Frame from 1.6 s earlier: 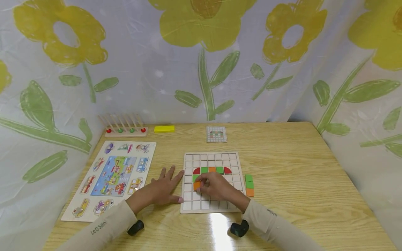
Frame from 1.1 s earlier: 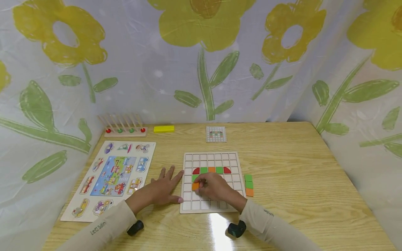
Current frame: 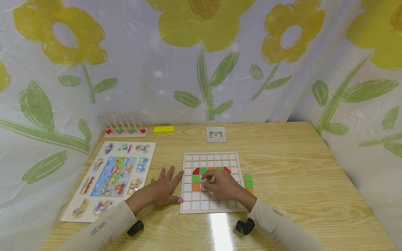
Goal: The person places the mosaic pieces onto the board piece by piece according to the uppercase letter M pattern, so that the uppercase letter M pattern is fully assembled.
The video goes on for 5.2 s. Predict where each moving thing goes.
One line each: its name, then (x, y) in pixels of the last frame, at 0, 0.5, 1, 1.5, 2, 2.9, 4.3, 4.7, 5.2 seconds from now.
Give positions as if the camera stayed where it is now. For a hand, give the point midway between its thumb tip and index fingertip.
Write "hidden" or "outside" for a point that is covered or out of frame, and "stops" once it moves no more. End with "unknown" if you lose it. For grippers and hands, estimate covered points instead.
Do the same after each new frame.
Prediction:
green square mosaic tile: (248, 178) (248, 178) (248, 178) (248, 178) (249, 177) (248, 177) (248, 174) (246, 172) (240, 171)
right hand: (197, 183) (212, 178) (229, 177) (239, 174) (241, 174) (241, 174) (240, 174) (236, 172) (232, 171)

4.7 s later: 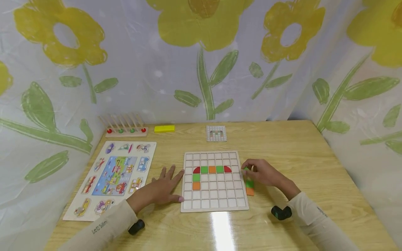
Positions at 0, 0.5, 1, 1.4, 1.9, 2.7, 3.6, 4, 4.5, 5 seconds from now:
green square mosaic tile: (247, 171) (240, 170) (233, 171) (229, 172) (225, 174) (218, 176) (215, 177) stops
right hand: (237, 171) (232, 170) (227, 171) (223, 172) (219, 174) (212, 176) (209, 177) stops

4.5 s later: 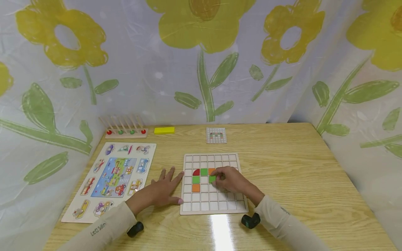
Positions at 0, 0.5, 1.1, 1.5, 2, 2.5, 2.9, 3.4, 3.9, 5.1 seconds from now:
right hand: (207, 179) (207, 179) (207, 179) (208, 179) (218, 172) (232, 175) (239, 180) stops

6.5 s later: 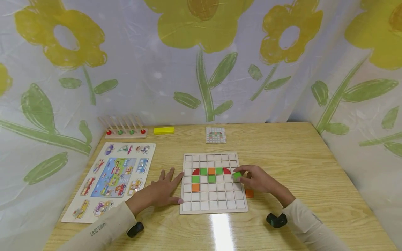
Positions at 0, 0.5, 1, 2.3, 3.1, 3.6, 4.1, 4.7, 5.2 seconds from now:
green square mosaic tile: (237, 176) (234, 176) (232, 176) (228, 178) stops
right hand: (230, 175) (228, 176) (226, 176) (222, 177) (222, 178) (227, 177) (234, 183) (241, 189) (241, 192)

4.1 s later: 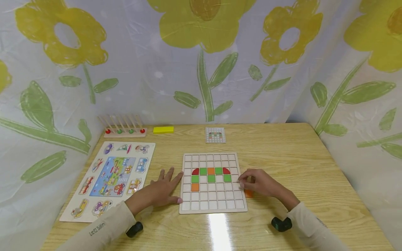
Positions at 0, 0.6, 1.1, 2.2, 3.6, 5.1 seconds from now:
orange square mosaic tile: (248, 194) (249, 193) (249, 192) (250, 190) (236, 183) (229, 185)
right hand: (234, 183) (241, 189) (241, 192) (241, 190) (230, 183) (223, 186)

